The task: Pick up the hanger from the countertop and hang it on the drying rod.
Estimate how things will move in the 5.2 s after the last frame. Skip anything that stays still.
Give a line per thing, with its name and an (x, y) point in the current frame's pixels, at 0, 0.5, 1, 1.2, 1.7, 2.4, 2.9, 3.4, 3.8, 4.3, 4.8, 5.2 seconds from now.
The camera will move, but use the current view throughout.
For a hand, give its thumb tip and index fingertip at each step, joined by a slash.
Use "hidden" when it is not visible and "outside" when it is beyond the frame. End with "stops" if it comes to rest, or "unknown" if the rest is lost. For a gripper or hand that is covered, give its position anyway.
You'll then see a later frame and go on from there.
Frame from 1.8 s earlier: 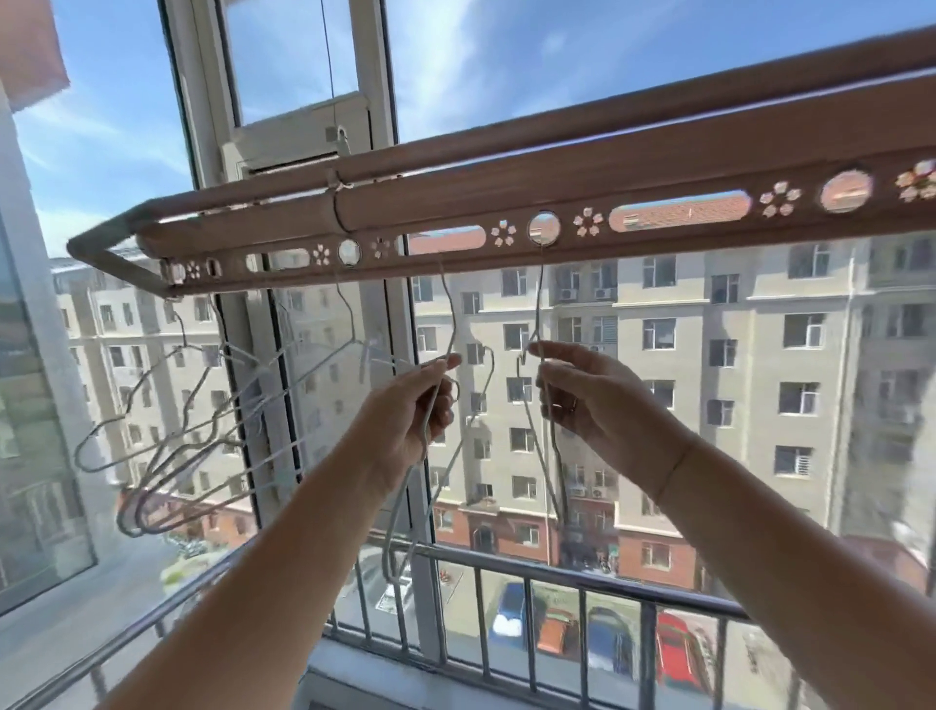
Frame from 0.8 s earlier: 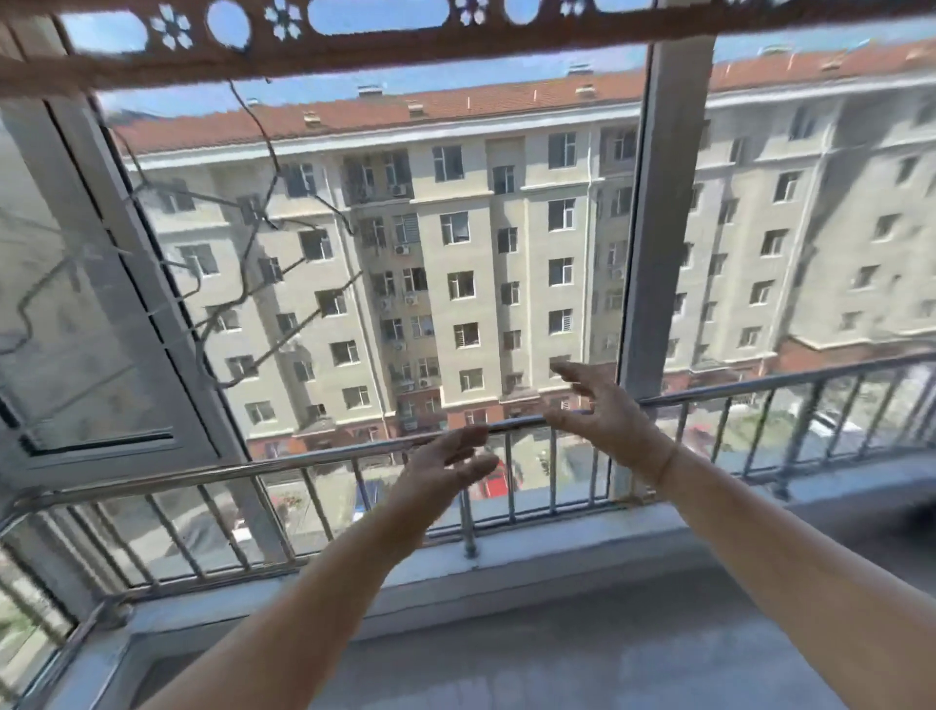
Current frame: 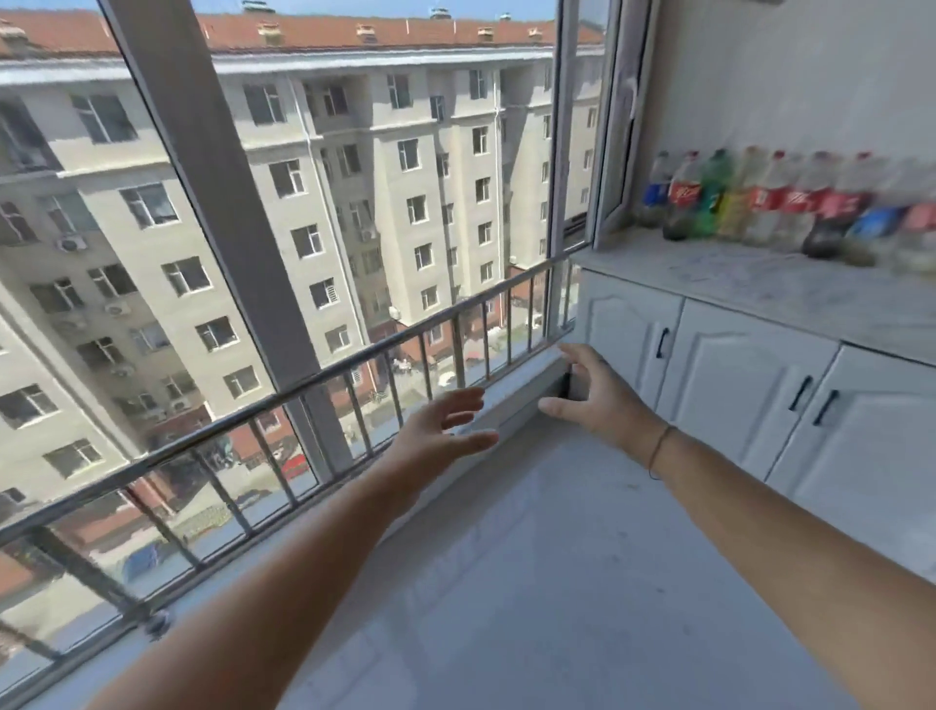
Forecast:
pale lavender wire hanger: hidden hidden hidden hidden hidden (715, 283) (715, 283) (715, 285) (701, 279) (660, 277) (652, 283) (660, 277)
left hand: (496, 437)/(487, 391) (663, 351)/(655, 328) (714, 273)/(712, 262) (731, 268)/(729, 259) (753, 252)/(748, 249) (742, 245)/(739, 247) (747, 254)/(744, 261) (741, 250)/(744, 253) (719, 245)/(722, 244) (679, 245)/(684, 243) (667, 251)/(670, 250) (674, 245)/(679, 243)
right hand: (538, 398)/(553, 342) (723, 336)/(737, 311) (782, 283)/(790, 272) (799, 273)/(804, 266) (801, 260)/(801, 256) (769, 254)/(768, 248) (761, 261)/(763, 256) (772, 258)/(767, 258) (768, 268)/(767, 262) (713, 269)/(714, 271) (711, 274)/(712, 275) (730, 251)/(730, 250)

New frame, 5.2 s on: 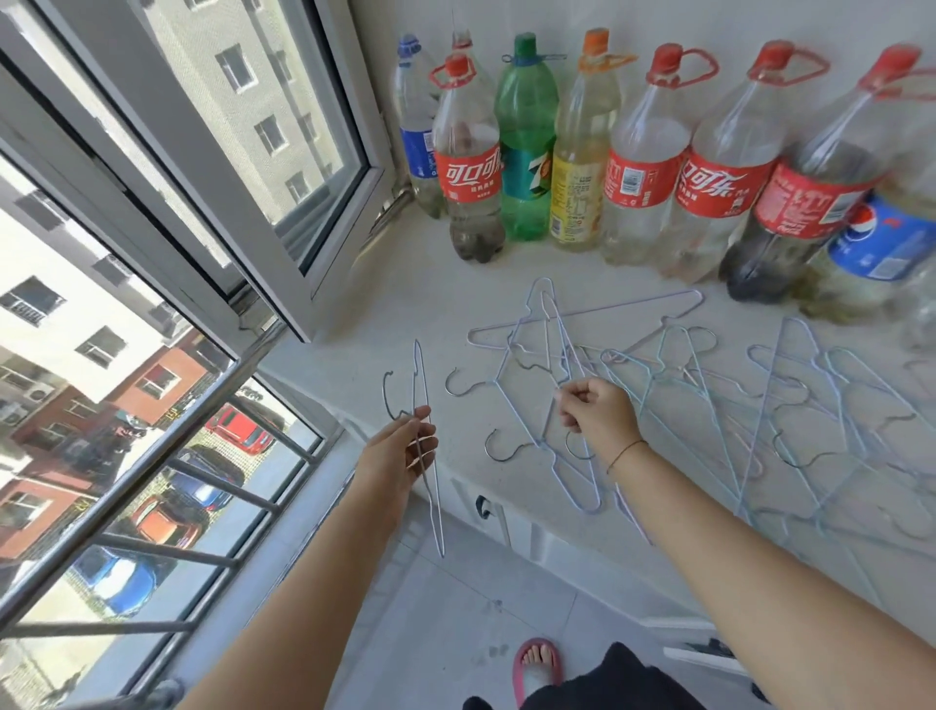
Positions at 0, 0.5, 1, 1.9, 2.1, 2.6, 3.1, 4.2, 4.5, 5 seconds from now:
pale lavender wire hanger: (427, 447) (424, 502) outside hidden hidden hidden hidden hidden hidden hidden
pale pink wire hanger: (581, 407) (615, 423) outside hidden hidden hidden hidden hidden hidden hidden
left hand: (418, 421)/(431, 412) (415, 474)/(419, 457) outside unknown
right hand: (561, 394)/(562, 395) (606, 379)/(601, 377) outside unknown

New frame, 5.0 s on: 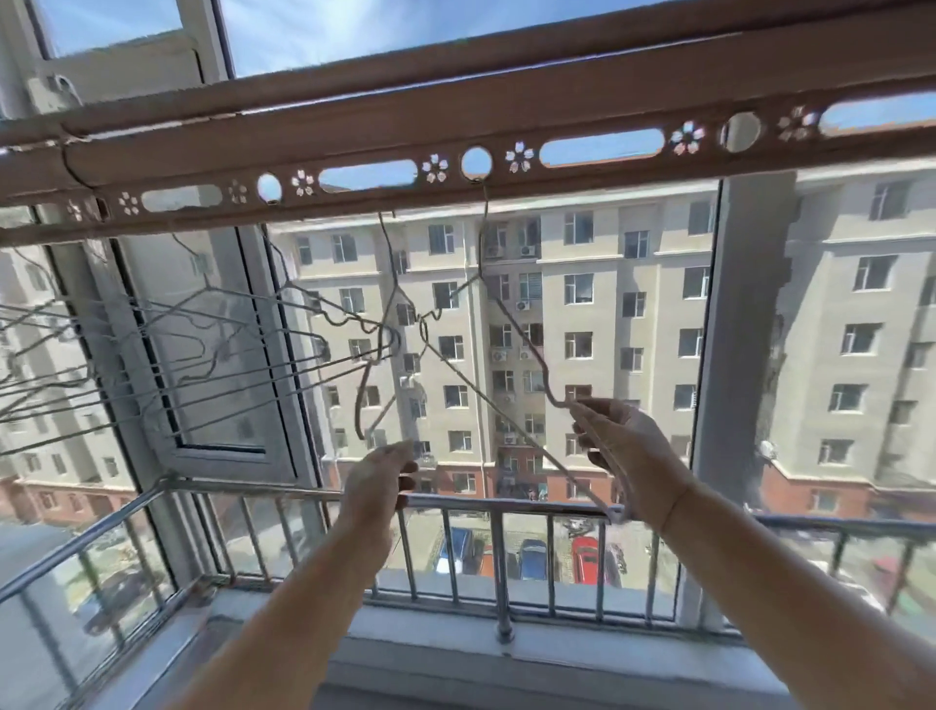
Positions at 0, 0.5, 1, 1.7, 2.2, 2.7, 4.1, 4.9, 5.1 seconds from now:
left hand: (412, 443)/(423, 451) (862, 657)/(816, 586) outside unknown
right hand: (571, 408)/(567, 404) outside outside unknown

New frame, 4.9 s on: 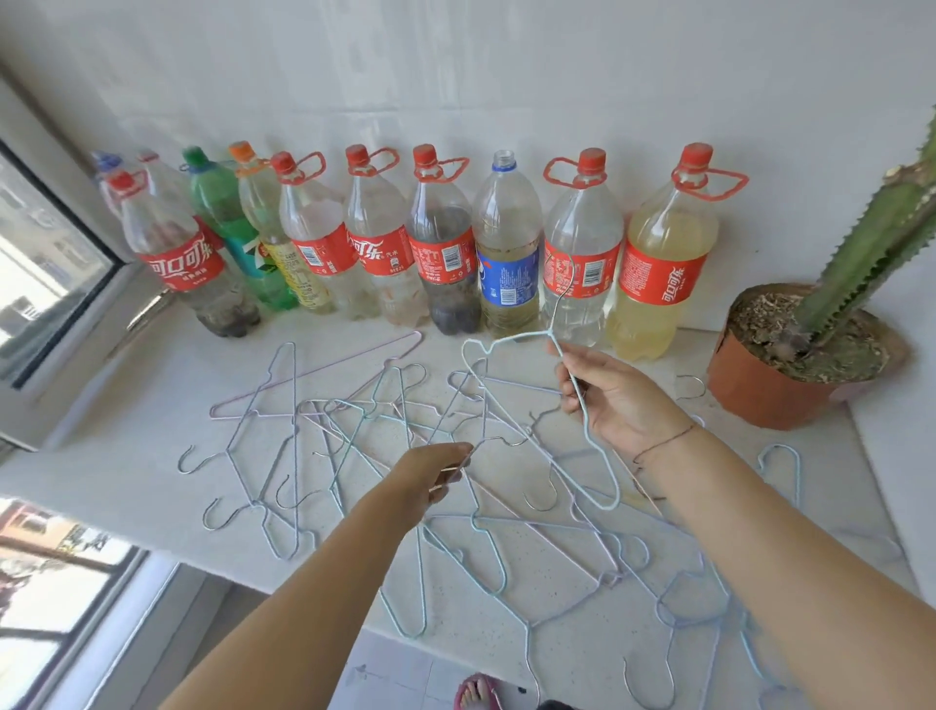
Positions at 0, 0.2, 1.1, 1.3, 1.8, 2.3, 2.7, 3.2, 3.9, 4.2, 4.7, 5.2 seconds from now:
lavender wire hanger: (471, 454) (432, 461) outside hidden hidden hidden hidden hidden hidden hidden hidden hidden
mint green wire hanger: (544, 410) (495, 386) outside hidden hidden hidden hidden hidden hidden hidden hidden hidden
left hand: (470, 448)/(469, 453) (441, 452)/(445, 452) outside unknown
right hand: (560, 357)/(543, 349) (524, 326)/(503, 318) unknown

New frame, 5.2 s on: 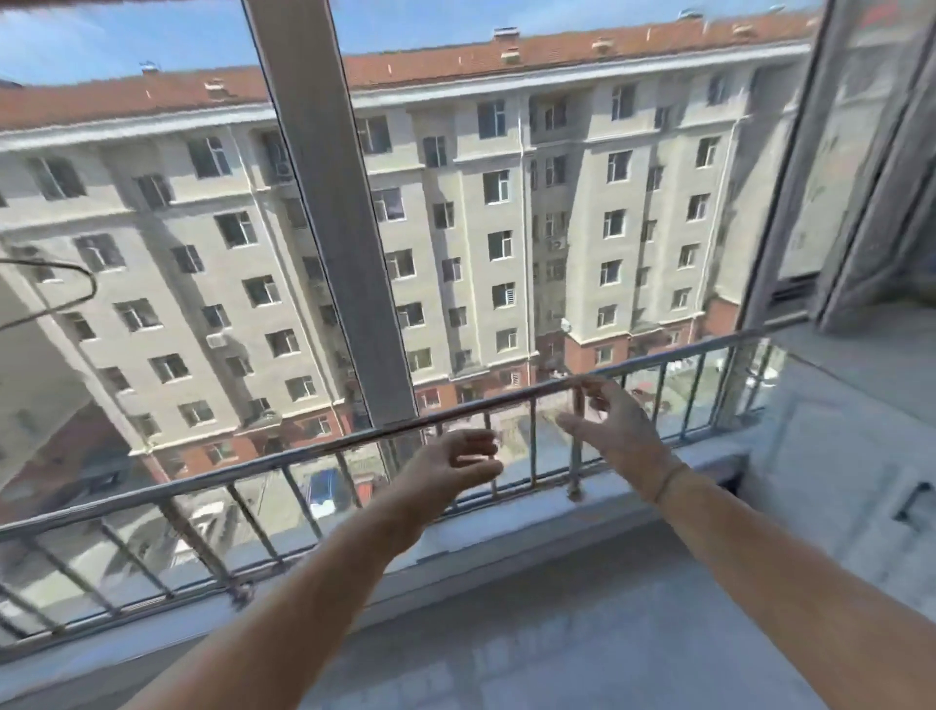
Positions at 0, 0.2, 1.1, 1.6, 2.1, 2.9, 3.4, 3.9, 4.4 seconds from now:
left hand: (502, 466)/(500, 439) (677, 465)/(666, 436) outside outside outside outside outside outside outside
right hand: (556, 413)/(569, 377) (724, 424)/(739, 389) outside outside outside outside outside outside outside

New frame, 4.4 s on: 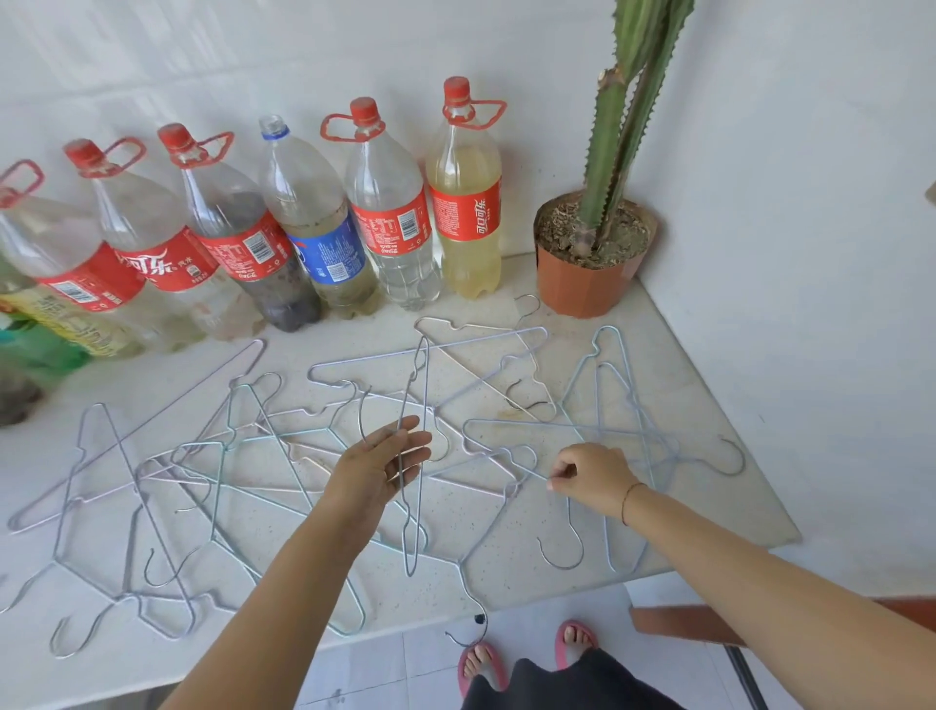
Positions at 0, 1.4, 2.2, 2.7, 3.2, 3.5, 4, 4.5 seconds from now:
light blue wire hanger: (414, 454) outside hidden hidden hidden hidden hidden hidden
pale blue-green wire hanger: (556, 454) (284, 686) hidden hidden hidden hidden hidden hidden
left hand: (405, 433)/(420, 420) outside unknown
right hand: (549, 479)/(556, 480) (179, 696)/outside unknown

